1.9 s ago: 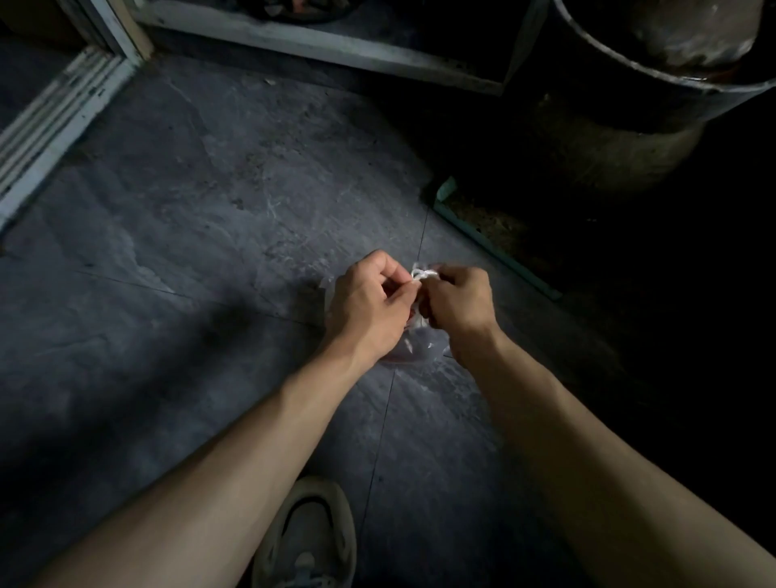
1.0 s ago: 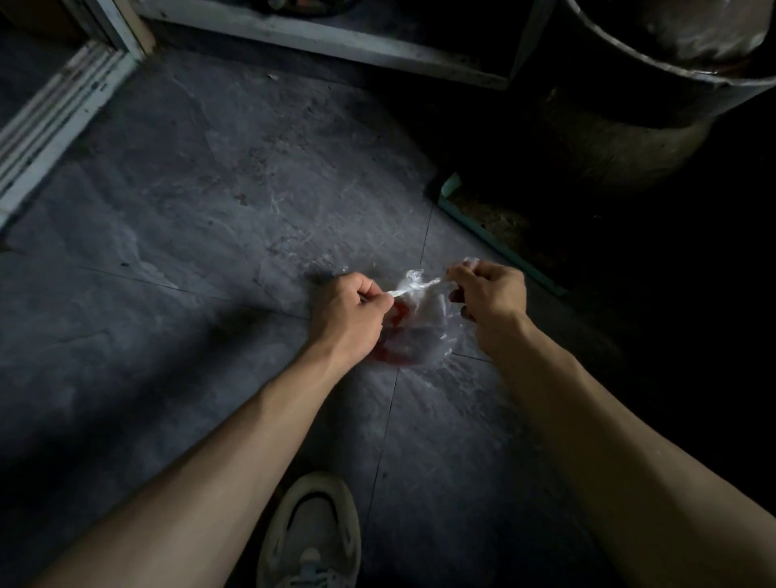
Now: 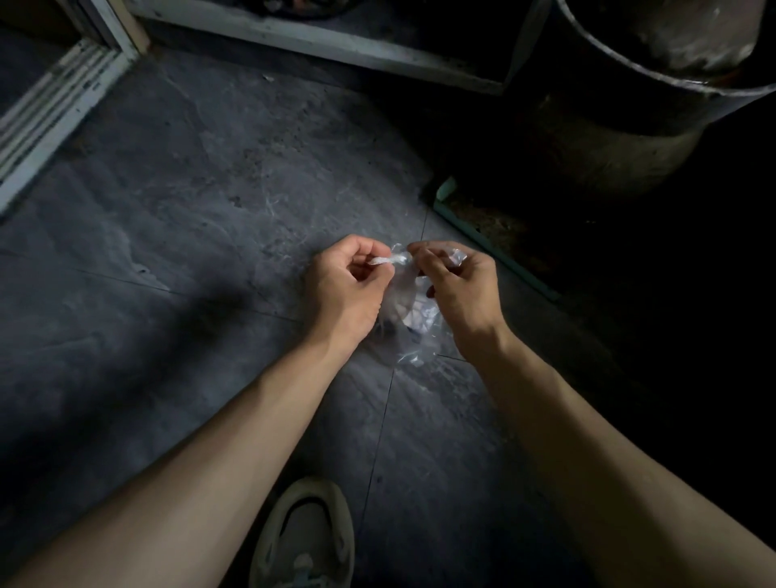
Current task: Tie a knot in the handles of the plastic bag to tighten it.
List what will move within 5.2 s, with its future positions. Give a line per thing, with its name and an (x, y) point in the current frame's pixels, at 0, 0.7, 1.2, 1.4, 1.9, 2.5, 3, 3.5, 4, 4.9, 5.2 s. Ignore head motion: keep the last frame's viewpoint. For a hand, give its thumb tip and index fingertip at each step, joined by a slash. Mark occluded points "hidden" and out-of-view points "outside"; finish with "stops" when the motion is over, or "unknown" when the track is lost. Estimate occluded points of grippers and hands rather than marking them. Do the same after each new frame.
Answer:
clear plastic bag with red print: (406, 313) (407, 314) (393, 307) (398, 307) (409, 318) (420, 306) (408, 310) (407, 324) (414, 328) (425, 306) (455, 279)
left hand: (386, 266)/(390, 255) (368, 256)/(375, 258) (361, 243)/(353, 243) (371, 240)/(361, 237) (390, 228)/(386, 228) (397, 226)/(394, 194) (419, 248)/(426, 204) (406, 232)/(402, 243) (403, 231)/(402, 246) (437, 222)/(415, 252) (449, 169)/(441, 202)
right hand: (421, 256)/(410, 254) (447, 256)/(449, 275) (454, 231)/(450, 256) (452, 217)/(439, 242) (426, 216)/(415, 220) (420, 228)/(414, 238) (426, 230)/(417, 242) (413, 229)/(410, 233) (428, 222)/(425, 227) (441, 216)/(428, 230) (464, 173)/(456, 193)

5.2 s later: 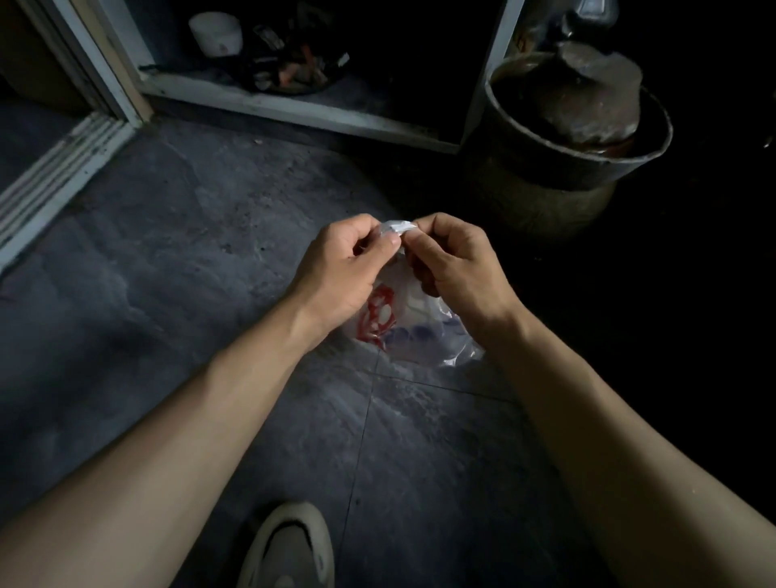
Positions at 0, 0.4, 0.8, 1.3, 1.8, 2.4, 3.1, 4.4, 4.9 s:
clear plastic bag with red print: (406, 312) (422, 152) hidden hidden hidden hidden hidden hidden hidden
left hand: (395, 228)/(393, 252) outside/(433, 10) unknown
right hand: (408, 231)/(403, 245) outside/(445, 50) unknown

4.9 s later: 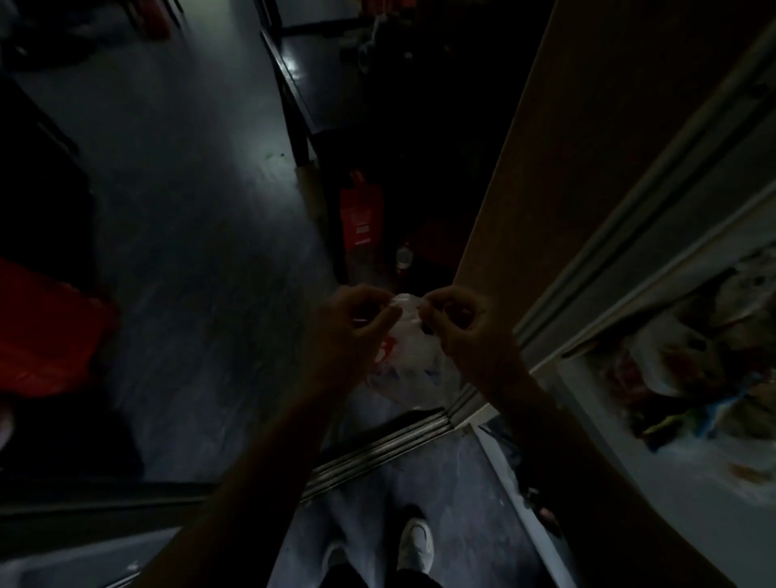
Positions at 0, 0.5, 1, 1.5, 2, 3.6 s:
clear plastic bag with red print: (412, 358) (390, 309) (388, 302) (390, 326) (395, 344) (402, 352)
left hand: (396, 309)/(398, 303) (382, 285)/(384, 281) (383, 291)/(383, 291) (385, 318)/(386, 320) (388, 339)/(388, 336) (390, 342)/(394, 342)
right hand: (422, 307)/(420, 303) (397, 281)/(397, 284) (397, 289)/(395, 290) (393, 316)/(392, 311) (395, 336)/(395, 331) (409, 343)/(407, 344)

